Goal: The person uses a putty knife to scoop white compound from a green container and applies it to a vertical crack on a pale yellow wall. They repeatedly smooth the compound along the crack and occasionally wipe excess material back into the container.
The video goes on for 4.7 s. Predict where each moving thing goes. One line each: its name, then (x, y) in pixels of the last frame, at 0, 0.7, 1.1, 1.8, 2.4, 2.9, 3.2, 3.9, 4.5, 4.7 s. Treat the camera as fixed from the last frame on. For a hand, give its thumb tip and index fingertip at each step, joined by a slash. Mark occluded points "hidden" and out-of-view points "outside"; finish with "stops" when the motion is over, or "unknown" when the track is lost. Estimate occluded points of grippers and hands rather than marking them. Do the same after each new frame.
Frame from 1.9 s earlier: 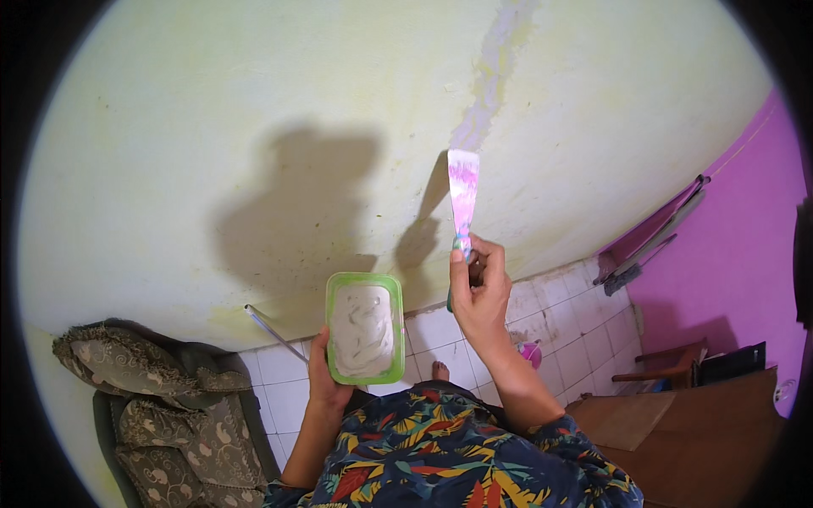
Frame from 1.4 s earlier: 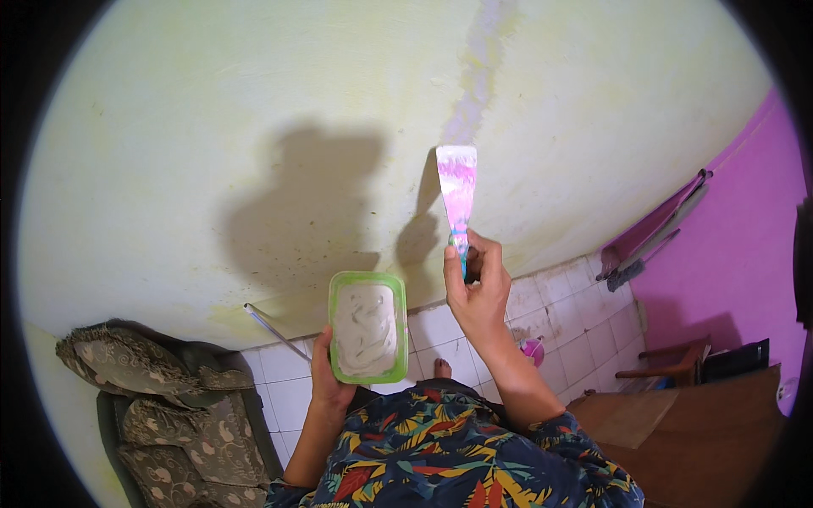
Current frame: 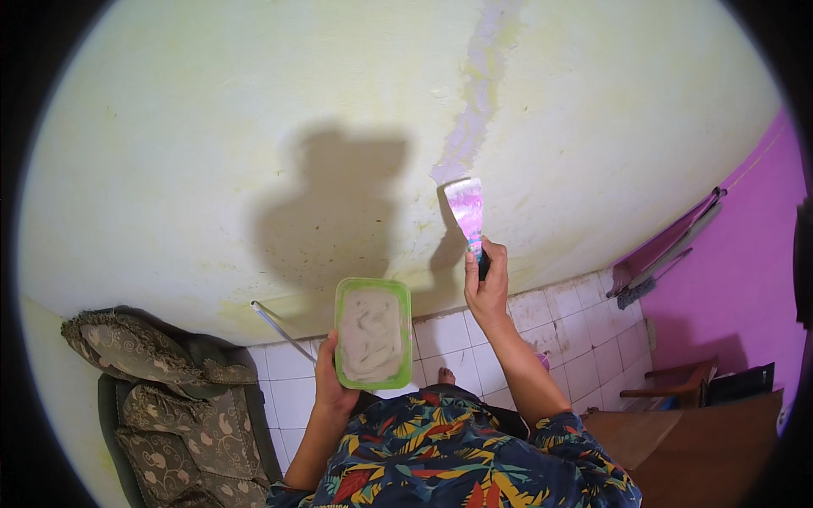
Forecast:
pink putty knife with green handle: (473, 235) (453, 236) (475, 209) (470, 230) (484, 180) (487, 187) (476, 222) (487, 216) (481, 222) (469, 202)
right hand: (469, 251)/(480, 235) (444, 260)/(460, 246) (462, 238)/(478, 224) (463, 251)/(472, 244) (474, 206)/(490, 198) (477, 210)/(495, 203) (471, 245)/(484, 236) (482, 239)/(497, 230) (473, 249)/(487, 239) (460, 230)/(477, 221)

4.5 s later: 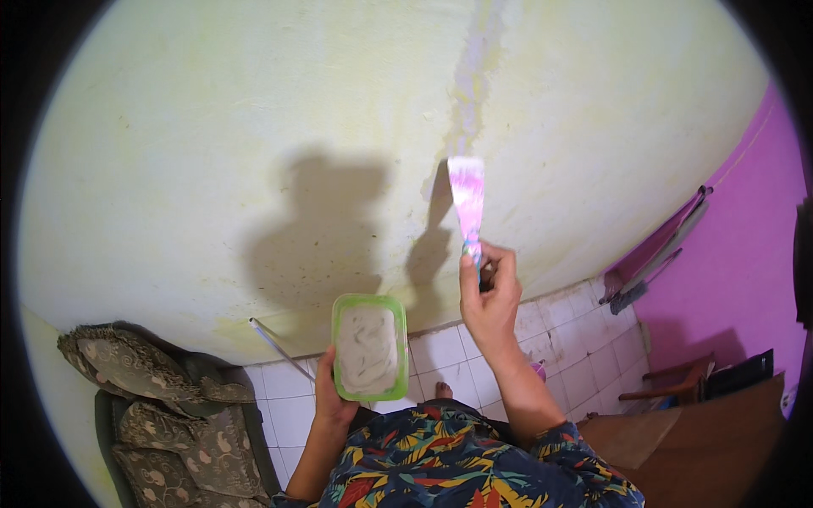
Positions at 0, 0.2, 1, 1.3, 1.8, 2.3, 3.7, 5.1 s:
pink putty knife with green handle: (471, 235) (459, 216) (459, 257) (467, 191) (462, 178) (463, 172) (458, 229) (433, 280)
right hand: (464, 260)/(478, 251) (451, 243)/(467, 234) (453, 279)/(465, 269) (456, 217)/(472, 204) (451, 203)/(467, 189) (451, 200)/(469, 184) (447, 253)/(464, 239) (430, 303)/(442, 288)

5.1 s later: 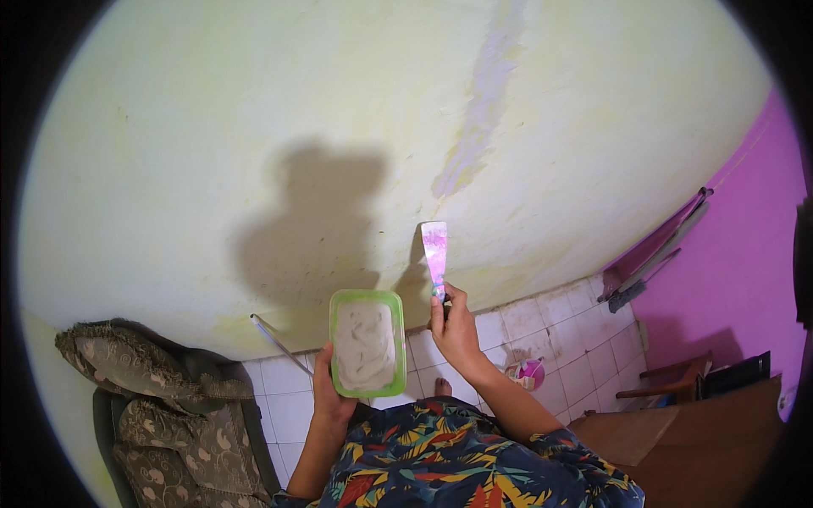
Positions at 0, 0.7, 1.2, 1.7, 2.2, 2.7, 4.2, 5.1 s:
green plastic container of compound: (367, 343) (371, 344) (374, 338) (369, 325) (374, 327) (374, 324) (392, 345) (388, 342)
pink putty knife with green handle: (437, 277) (463, 235) (460, 241) (410, 324) (391, 337) (425, 337) (479, 232) (474, 244)
left hand: (324, 344)/(350, 332) (328, 344)/(352, 333) (332, 339)/(355, 328) (331, 330)/(347, 318) (337, 328)/(355, 319) (335, 323)/(356, 315) (351, 351)/(374, 336) (346, 345)/(372, 334)
right hand: (434, 300)/(447, 285) (467, 250)/(473, 234) (461, 257)/(469, 243) (433, 344)/(421, 324) (415, 353)/(399, 335) (445, 338)/(435, 344) (488, 247)/(494, 232) (478, 261)/(484, 246)

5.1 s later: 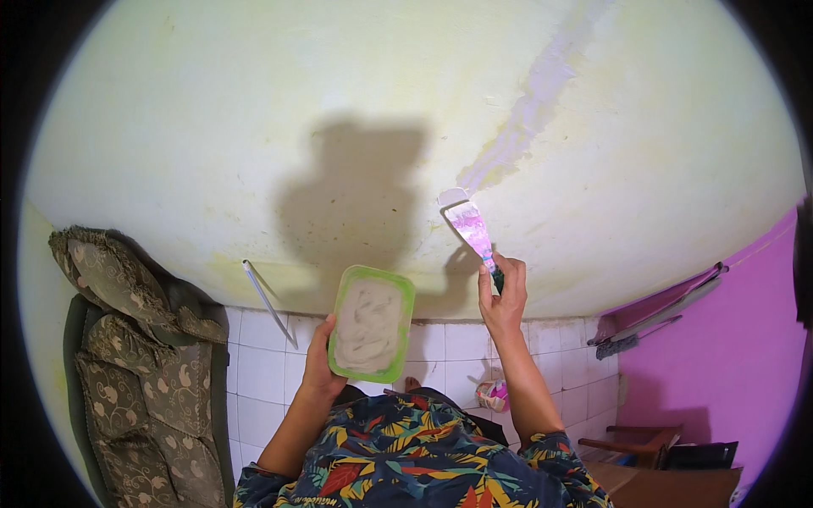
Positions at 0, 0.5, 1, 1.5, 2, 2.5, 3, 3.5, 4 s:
green plastic container of compound: (371, 324) (370, 327) (366, 329) (362, 333) (358, 334) stops
pink putty knife with green handle: (484, 249) (483, 234) (478, 236) (463, 252) (469, 255) (469, 261) (454, 271) (436, 274) (434, 283)
left hand: (329, 316)/(357, 312) (328, 319)/(356, 314) (323, 322)/(351, 314) (316, 325)/(344, 317) (312, 326)/(341, 318) stops
right hand: (483, 267)/(494, 254) (480, 248)/(491, 234) (473, 253)/(485, 242) (458, 266)/(469, 254) (468, 265)/(476, 254) (463, 274)/(476, 263) (441, 286)/(458, 277) (423, 285)/(442, 280) (422, 294)/(441, 288)

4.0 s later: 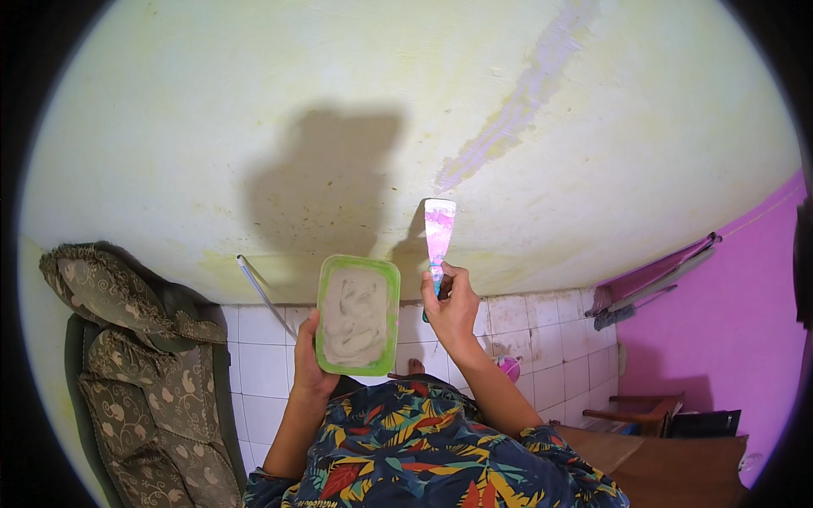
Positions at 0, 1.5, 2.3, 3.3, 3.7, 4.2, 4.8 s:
pink putty knife with green handle: (436, 260) (457, 228) (453, 211) (446, 232) (434, 254) (539, 260) (512, 237)
right hand: (424, 272)/(443, 265) (447, 241)/(462, 233) (441, 225)/(460, 219) (433, 244)/(450, 238) (424, 269)/(438, 261) (511, 263)/(521, 258) (482, 227)/(497, 222)

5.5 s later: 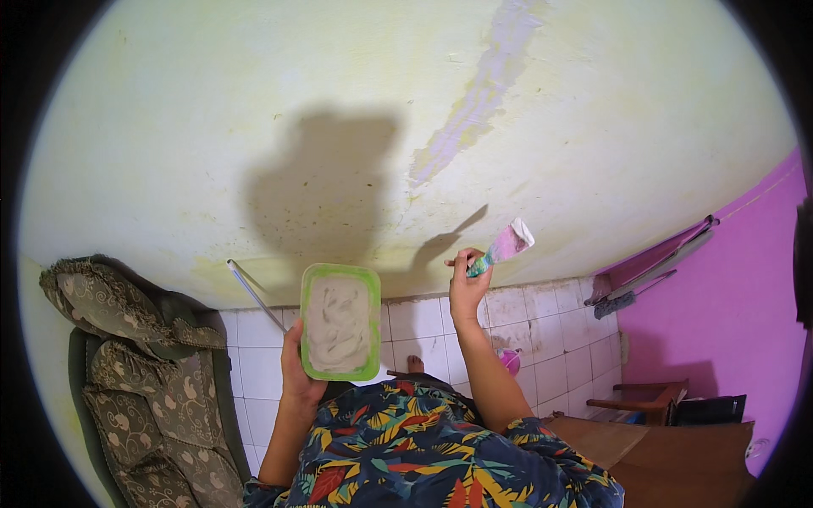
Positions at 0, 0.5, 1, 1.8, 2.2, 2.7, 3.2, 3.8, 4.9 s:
green plastic container of compound: (340, 321) (347, 315) (335, 315) (330, 308) (418, 316) (504, 302) (516, 305) (519, 301) (502, 335)
pink putty knife with green handle: (490, 257) (510, 235) (496, 222) (495, 276) (483, 301) (553, 297) (561, 304) (563, 300) (549, 327)
left hand: (294, 320)/(323, 307) (301, 311)/(328, 300) (290, 311)/(317, 300) (288, 304)/(315, 296) (380, 302)/(401, 301) (443, 235)/(442, 237) (416, 204)/(416, 205) (404, 250)/(408, 254) (366, 472)/(384, 476)
right hand: (461, 251)/(470, 260) (483, 217)/(488, 235) (463, 201)/(470, 220) (466, 269)/(473, 281) (456, 312)/(460, 319) (533, 300)/(527, 295) (544, 306)/(536, 303) (546, 301)/(543, 306) (534, 328)/(520, 323)

